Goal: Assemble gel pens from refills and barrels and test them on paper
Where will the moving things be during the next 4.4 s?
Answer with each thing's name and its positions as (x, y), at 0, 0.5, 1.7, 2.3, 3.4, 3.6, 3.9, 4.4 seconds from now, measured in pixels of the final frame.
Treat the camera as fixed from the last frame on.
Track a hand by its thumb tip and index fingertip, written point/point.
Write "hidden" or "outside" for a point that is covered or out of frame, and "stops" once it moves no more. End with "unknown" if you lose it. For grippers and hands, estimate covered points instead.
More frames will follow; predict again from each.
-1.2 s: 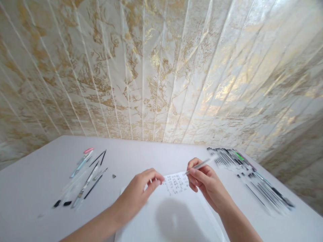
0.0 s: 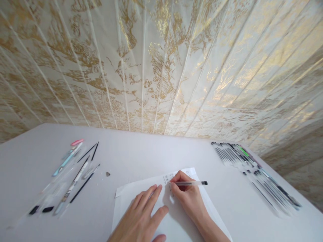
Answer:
left hand: (155, 229)/(163, 212) (158, 230)/(163, 212) (162, 233)/(163, 210) (159, 231)/(164, 212) (157, 230)/(164, 212) (159, 232)/(164, 212) (155, 221)/(160, 208) (47, 181)/(58, 181)
right hand: (172, 182)/(174, 187) (173, 180)/(175, 186) (171, 185)/(171, 190) (171, 185)/(171, 191) (171, 185)/(172, 191) (173, 181)/(176, 188) (175, 178)/(174, 180) (176, 178)/(178, 181)

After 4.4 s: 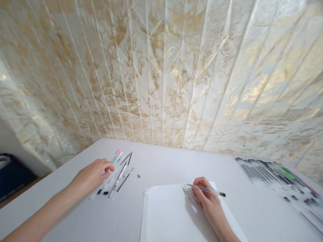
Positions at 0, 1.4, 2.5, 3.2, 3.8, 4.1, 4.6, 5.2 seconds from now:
clear gel pen with black end: (206, 190) (194, 192) (198, 181) (322, 230) hidden hidden hidden hidden
clear pen cap: hidden (176, 193) (193, 197) hidden hidden hidden hidden hidden
left hand: (109, 172)/(113, 174) (174, 195)/(178, 202) (185, 212)/(179, 212) (181, 206)/(179, 215) (175, 201)/(177, 205) (122, 159)/(121, 163) (113, 167)/(110, 172) (133, 172)/(132, 174)
right hand: (193, 184)/(195, 188) (184, 192)/(182, 197) (193, 186)/(193, 191) outside (186, 189)/(191, 200) (173, 195)/(178, 205) (174, 193)/(179, 205) (188, 177)/(183, 183)

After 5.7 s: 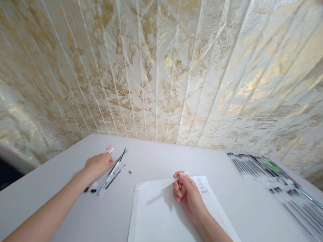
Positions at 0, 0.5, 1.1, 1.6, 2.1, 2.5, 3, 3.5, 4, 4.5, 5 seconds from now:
clear pen barrel: (181, 176) (179, 188) (173, 188) (168, 202) (187, 179) (191, 177) (202, 167) (197, 170) (183, 176) stops
black ink refill: (121, 156) (136, 155) (169, 194) (164, 216) (177, 175) (177, 174) (171, 165) (169, 169) (182, 177) stops
black pen end plug: (93, 191) (93, 191) (93, 191) (93, 191) (93, 191) (93, 191) (93, 191) (93, 191) (93, 191) (94, 187) (159, 175)
left hand: (116, 163)/(111, 167) (132, 168)/(130, 173) (168, 169)/(167, 174) (148, 159)/(146, 166) (144, 181)/(150, 174) (160, 177)/(158, 184) (148, 167)/(143, 174) (148, 168)/(145, 174) (146, 174)/(153, 169) (95, 188)/(96, 192) (160, 173)/(163, 172)
right hand: (181, 172)/(175, 178) (179, 171)/(173, 178) (164, 186)/(167, 198) (156, 201)/(162, 215) (179, 171)/(175, 174) (183, 169)/(176, 171) (209, 157)/(198, 164) (198, 161)/(193, 168) (185, 172)/(184, 175) (181, 177)/(179, 175) (178, 177)/(178, 178)

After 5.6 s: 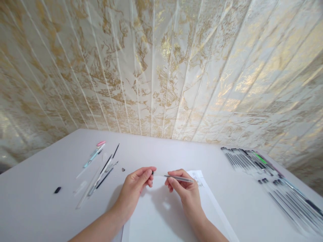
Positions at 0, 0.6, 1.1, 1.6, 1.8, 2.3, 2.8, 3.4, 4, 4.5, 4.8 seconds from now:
clear pen barrel: (174, 177) (171, 179) (156, 180) (161, 175) (162, 174) (160, 175) (159, 176) (158, 178) (157, 181) (157, 180) (156, 177)
black ink refill: (176, 177) (174, 180) (158, 181) (162, 176) (164, 175) (161, 176) (160, 177) (159, 179) (158, 180) (158, 180) (157, 178)
black pen end plug: (152, 173) (152, 173) (133, 176) (140, 167) (142, 166) (140, 168) (139, 168) (138, 172) stops
left hand: (152, 170)/(156, 170) (151, 171)/(154, 170) (129, 177)/(131, 163) (50, 200)/(44, 207) (79, 180)/(77, 184) (139, 166)/(140, 170) (138, 166)/(139, 168) (137, 167)/(137, 174) stops
right hand: (169, 177)/(169, 177) (167, 178)/(166, 179) (164, 180)/(168, 182) (168, 177)/(170, 180) (169, 178)/(171, 179) (167, 180)/(170, 181) (166, 179)/(167, 183) (168, 182)/(168, 185) (166, 180)/(168, 192) (167, 179)/(168, 192) (167, 180)/(167, 187)

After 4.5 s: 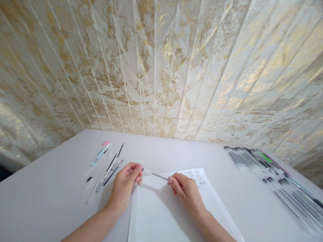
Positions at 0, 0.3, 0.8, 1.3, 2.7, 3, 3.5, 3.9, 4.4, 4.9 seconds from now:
clear pen barrel: (161, 177) (160, 175) (160, 175) (159, 176) (194, 179) (198, 182) (195, 184) stops
black ink refill: (162, 177) (161, 175) (161, 176) (160, 177) (193, 183) (195, 181) (192, 183) stops
black pen end plug: (142, 169) (142, 169) (141, 169) (140, 169) (199, 157) (218, 188) (211, 186) (210, 186) (212, 190) (211, 185)
left hand: (142, 165)/(141, 171) (142, 165)/(140, 171) (142, 164)/(140, 171) (141, 164)/(138, 172) (163, 157)/(168, 165) (163, 168)/(161, 177) (161, 166)/(160, 176) stops
right hand: (171, 176)/(171, 189) (170, 177)/(171, 184) (170, 177)/(170, 180) (168, 180)/(171, 185) (187, 193)/(192, 195) (184, 175)/(181, 176) (181, 182)/(182, 187) (180, 183)/(182, 188) (181, 180)/(181, 184) (181, 183)/(183, 188)

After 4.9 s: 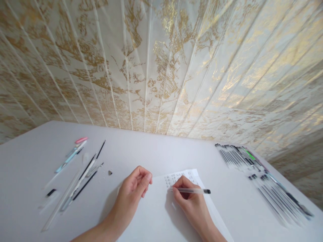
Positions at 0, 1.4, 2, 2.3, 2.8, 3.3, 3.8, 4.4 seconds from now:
clear pen barrel: (189, 190) (191, 192) (194, 187) (191, 191) (191, 185) (195, 186) (189, 194) (178, 196)
black ink refill: (187, 190) (189, 192) (191, 187) (188, 189) (188, 185) (191, 185) (185, 195) (174, 197)
black pen end plug: (207, 192) (208, 192) (214, 185) (211, 198) (211, 187) (218, 191) (215, 194) (200, 191)
clear pen cap: (85, 158) (85, 158) (85, 158) (85, 158) (85, 158) (115, 175) (152, 195) (152, 202)
left hand: (151, 173)/(149, 184) (152, 174)/(150, 184) (153, 174)/(150, 184) (156, 180)/(157, 189) (61, 160)/(64, 155) (99, 157)/(96, 157) (155, 199)/(153, 202) (155, 205)/(151, 210)
right hand: (174, 189)/(176, 196) (175, 191)/(180, 197) (178, 181)/(181, 192) (174, 185)/(172, 187) (177, 184)/(173, 185) (178, 184)/(176, 185) (177, 193)/(177, 200) (168, 202)/(165, 202)

